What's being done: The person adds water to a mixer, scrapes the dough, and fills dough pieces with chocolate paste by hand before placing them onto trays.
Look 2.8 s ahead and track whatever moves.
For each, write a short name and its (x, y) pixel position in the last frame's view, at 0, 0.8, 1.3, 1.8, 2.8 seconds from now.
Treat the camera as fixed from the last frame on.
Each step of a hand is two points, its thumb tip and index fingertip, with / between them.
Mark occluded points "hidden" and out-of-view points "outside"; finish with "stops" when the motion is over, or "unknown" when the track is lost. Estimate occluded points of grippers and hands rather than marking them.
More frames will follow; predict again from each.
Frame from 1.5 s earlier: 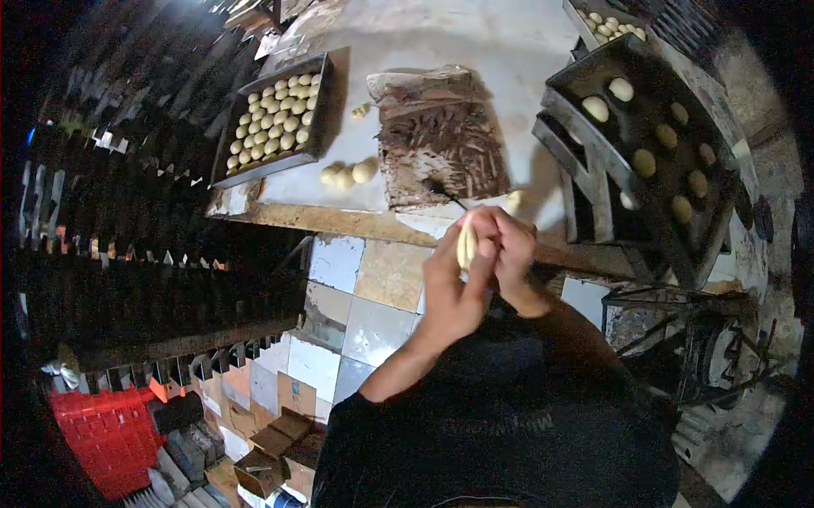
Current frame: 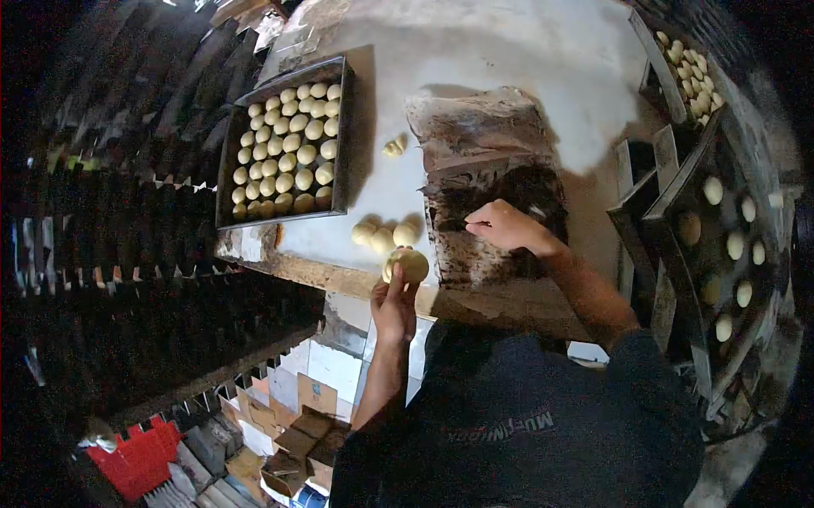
dough ball: (407, 265) (411, 326) (339, 490) (423, 493) (741, 344)
small black-handled spatula: (466, 224) (496, 261) (514, 283) stops
left hand: (395, 268)/(402, 257) (383, 336)/(402, 295) (341, 505)/(328, 456) (456, 486)/(419, 484) (732, 328)/(730, 328)
right hand: (475, 225)/(477, 226) (448, 322)/(444, 310) (359, 496)/(355, 499) (432, 499)/(434, 505) (752, 376)/(763, 360)

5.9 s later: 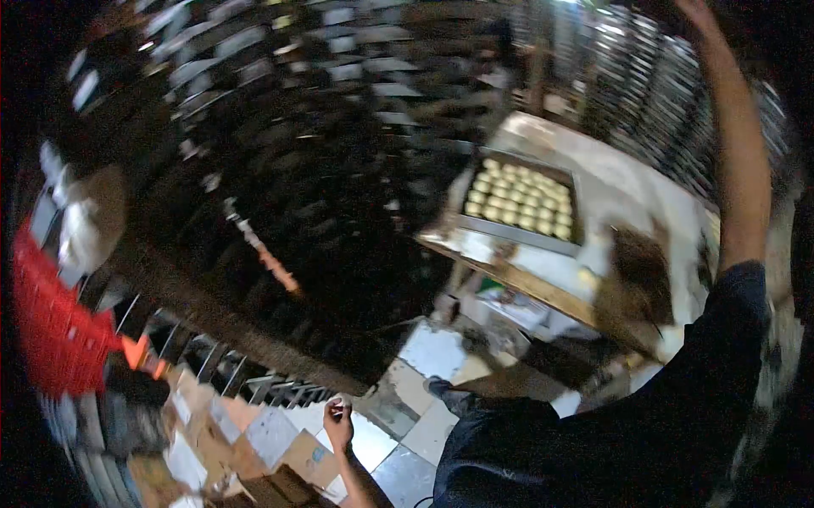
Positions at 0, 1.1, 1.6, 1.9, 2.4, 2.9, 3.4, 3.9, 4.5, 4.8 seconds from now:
dough ball: (338, 406) hidden hidden hidden (619, 237) (730, 243) (704, 297) (677, 309) (682, 247) (674, 244)
small black-handled spatula: (655, 326) (655, 326) (655, 326) (655, 326) (655, 326) (655, 326) (655, 326) (653, 321) (652, 273) (644, 282)
dark metal baking tray: hidden (771, 304) (754, 298) stops
left hand: (357, 399)/(350, 396) (630, 270)/(628, 261) (628, 260)/(627, 254) (592, 259)/(591, 253) (585, 260)/(578, 254) (693, 275)/(685, 264) (665, 317)/(657, 316) (640, 329)/(637, 333) (645, 276)/(637, 270) (640, 268)/(634, 270)

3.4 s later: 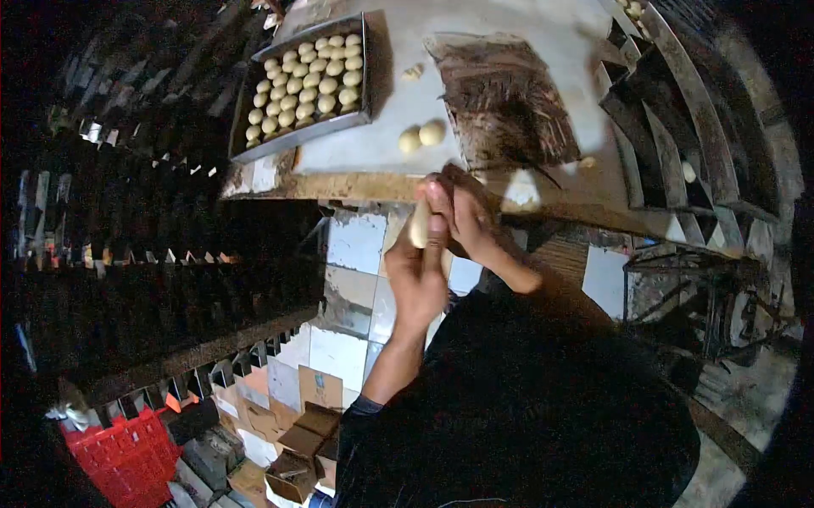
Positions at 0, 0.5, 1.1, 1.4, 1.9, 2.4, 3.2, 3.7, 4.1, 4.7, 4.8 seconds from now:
dough ball: (421, 221) (462, 235) (424, 158) (436, 139) (457, 143) (420, 165) (427, 299) (607, 256) (662, 227) (691, 171) (695, 161)
small black-handled spatula: (537, 170) (532, 163) (515, 92) (500, 109) (526, 146) (526, 166) stops
left hand: (436, 219)/(440, 207) (440, 220)/(449, 220) (429, 127)/(429, 116) (439, 108)/(441, 109) (447, 111)/(458, 110) (437, 170)/(413, 139) (436, 330)/(412, 289) (725, 285)/(699, 207) (754, 217)/(752, 214) (711, 201)/(713, 162) (646, 173)/(641, 139)
right hand: (433, 190)/(430, 192) (548, 180)/(548, 167) (524, 100)/(519, 92) (511, 107)/(508, 103) (528, 156)/(527, 140) (430, 160)/(437, 144) (413, 343)/(408, 319) (694, 279)/(719, 258) (760, 244)/(771, 220) (708, 110)/(705, 91) (707, 117)/(703, 92)

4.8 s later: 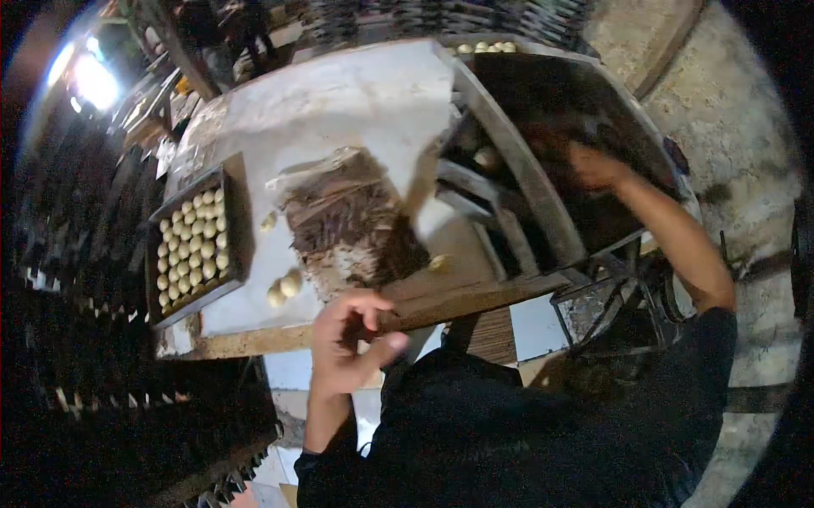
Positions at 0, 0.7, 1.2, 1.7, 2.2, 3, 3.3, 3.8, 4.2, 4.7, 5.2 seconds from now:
dough ball: (533, 228) (550, 143) stops
dough ball: (276, 296) (254, 311) (406, 300) (313, 391) (306, 386) (276, 270) (311, 263) (273, 294) (227, 428) (268, 456) (499, 373)
small black-handled spatula: (369, 296) (369, 296) (369, 296) (367, 298) (365, 300) (335, 242) (329, 258) (371, 289) stops
left hand: (404, 331)/(387, 302) (265, 303)/(253, 303) (425, 313)/(393, 279) (319, 400)/(325, 383) (288, 389)/(303, 382) (267, 270)/(270, 259) (290, 266)/(304, 258) (279, 304)/(272, 282) (233, 442)/(221, 402) (292, 466)/(256, 430) (535, 399)/(485, 336)
right hand: (548, 158)/(538, 129) (412, 294)/(407, 278) (430, 325)/(418, 292) (313, 367)/(310, 358) (382, 308)/(380, 291) (350, 244)/(345, 242) (356, 271)/(329, 249) (281, 307)/(286, 292) (239, 426)/(231, 412) (288, 470)/(270, 454) (512, 386)/(527, 382)

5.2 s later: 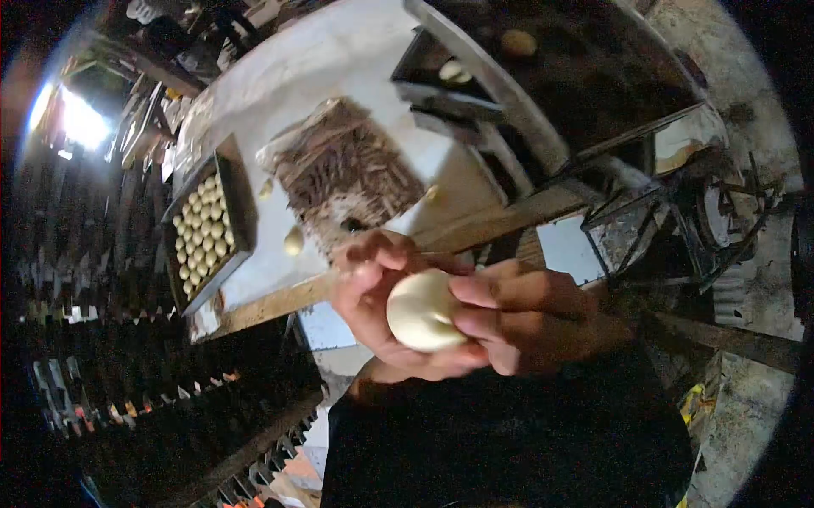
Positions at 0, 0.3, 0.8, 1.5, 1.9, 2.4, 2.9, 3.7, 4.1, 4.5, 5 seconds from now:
dough ball: (426, 310) (506, 251) (593, 27) (560, 32) stops
dough ball: (294, 241) (294, 241) (294, 241) (294, 241) (299, 251) (357, 245) (306, 337) (265, 296) (264, 247) (304, 224) (271, 275)
small black-handled spatula: (355, 226) (355, 226) (355, 226) (355, 226) (355, 226) (355, 226) (355, 226) (343, 193) (331, 183) (326, 219) (351, 231)
left hand: (484, 346)/(391, 260) (597, 199)/(561, 200) (590, 196)/(568, 142) (286, 266)/(272, 258) (305, 259)/(282, 243) (360, 256)/(331, 226) (302, 337)/(315, 327) (252, 298)/(265, 284) (252, 247)/(264, 236) (282, 225)/(301, 215) (249, 283)/(261, 262)
right hand: (461, 327)/(457, 323) (604, 227)/(595, 189) (597, 11)/(584, 14) (414, 169)/(383, 133) (328, 266)/(326, 246) (352, 241)/(344, 221) (301, 319)/(295, 307) (343, 203)/(345, 196) (342, 184)/(342, 182) (338, 223)/(318, 208) (287, 268)/(286, 260)

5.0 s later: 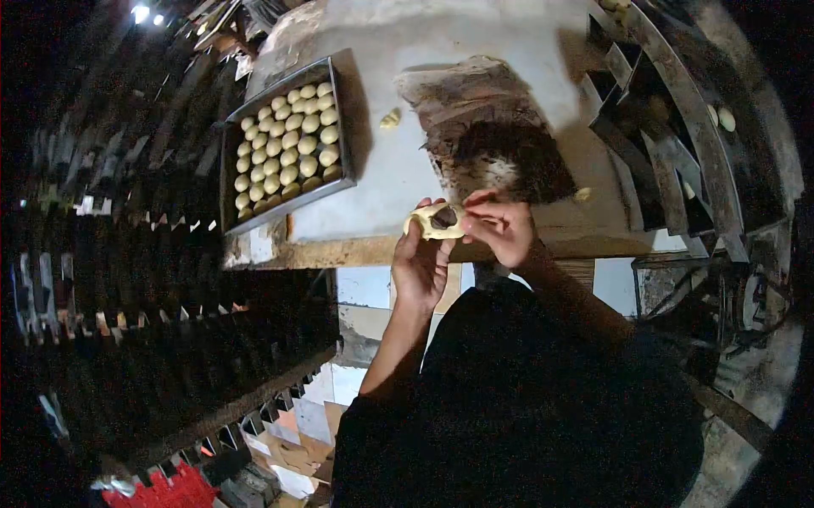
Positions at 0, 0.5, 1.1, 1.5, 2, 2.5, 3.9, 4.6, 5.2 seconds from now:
dough ball: (436, 221) (390, 377) (590, 343) (738, 269) (745, 264) (750, 174) (746, 165) hidden hidden
dough ball: (308, 165) (308, 165) hidden hidden hidden hidden (519, 217) (418, 288) (433, 255)
small black-handled spatula: (508, 201) (523, 222) (523, 222) (523, 222) (523, 222) (523, 222) (523, 222) (523, 222) (504, 191)
left hand: (406, 222)/(423, 201) (397, 398)/(363, 342) (611, 355)/(599, 296) (745, 294)/(741, 264) (759, 251)/(755, 244) (740, 266)/(749, 228) (599, 215)/(570, 161) (422, 319)/(439, 314) (402, 260)/(417, 250)
right hand: (468, 221)/(464, 210) (408, 387)/(404, 382) (597, 356)/(618, 335) (730, 289)/(744, 280) (760, 286)/(767, 264) (755, 191)/(750, 173) (593, 227)/(595, 176) (434, 298)/(426, 285) (509, 199)/(506, 188)

